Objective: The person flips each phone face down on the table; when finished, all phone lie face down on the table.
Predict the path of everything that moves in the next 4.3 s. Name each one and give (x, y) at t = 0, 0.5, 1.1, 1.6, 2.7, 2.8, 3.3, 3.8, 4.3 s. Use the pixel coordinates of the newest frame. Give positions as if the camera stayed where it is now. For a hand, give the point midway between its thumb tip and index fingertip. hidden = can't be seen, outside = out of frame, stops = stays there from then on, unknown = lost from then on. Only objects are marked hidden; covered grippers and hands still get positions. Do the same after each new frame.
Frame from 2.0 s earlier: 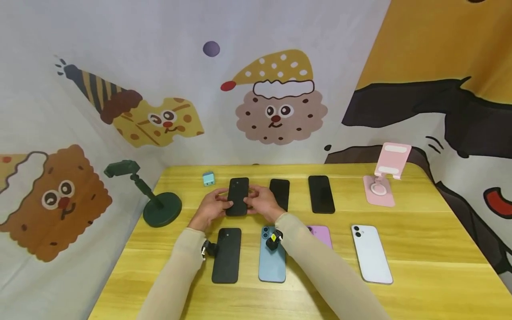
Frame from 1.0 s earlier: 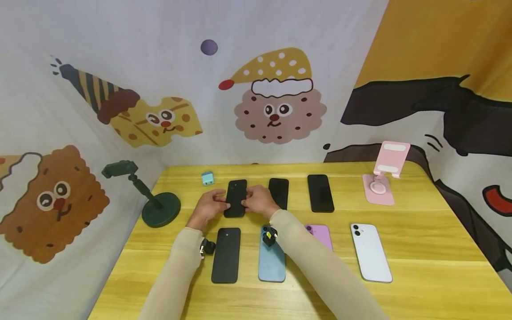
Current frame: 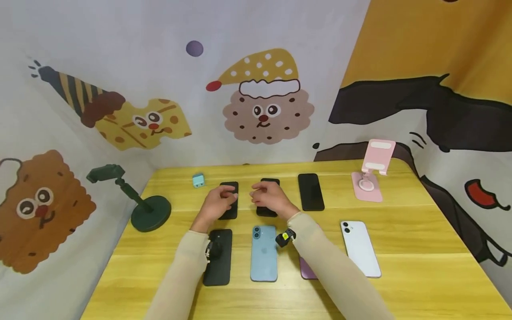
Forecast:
left hand: (237, 192) (255, 190) (259, 191) (259, 193) (269, 190) (267, 189) (262, 189) (259, 190) (256, 194)
right hand: (252, 191) (272, 189) (278, 189) (275, 189) (272, 188) (273, 187) (276, 184) (275, 186) (273, 191)

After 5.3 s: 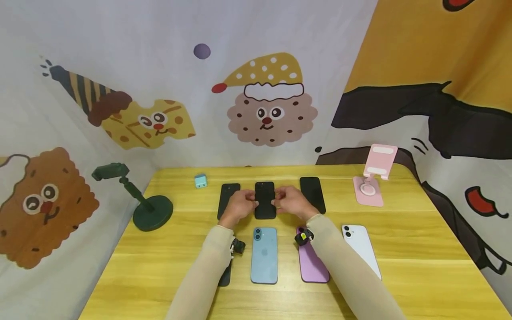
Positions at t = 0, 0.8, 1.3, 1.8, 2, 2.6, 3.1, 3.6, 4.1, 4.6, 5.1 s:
left hand: (258, 198) (273, 189) (291, 191) (302, 195) (304, 196) (303, 195) (320, 194) (319, 197) (310, 188) (303, 190) (301, 195)
right hand: (274, 197) (294, 187) (316, 185) (323, 188) (323, 188) (321, 188) (319, 186) (326, 186) (327, 179) (318, 185) (317, 189)

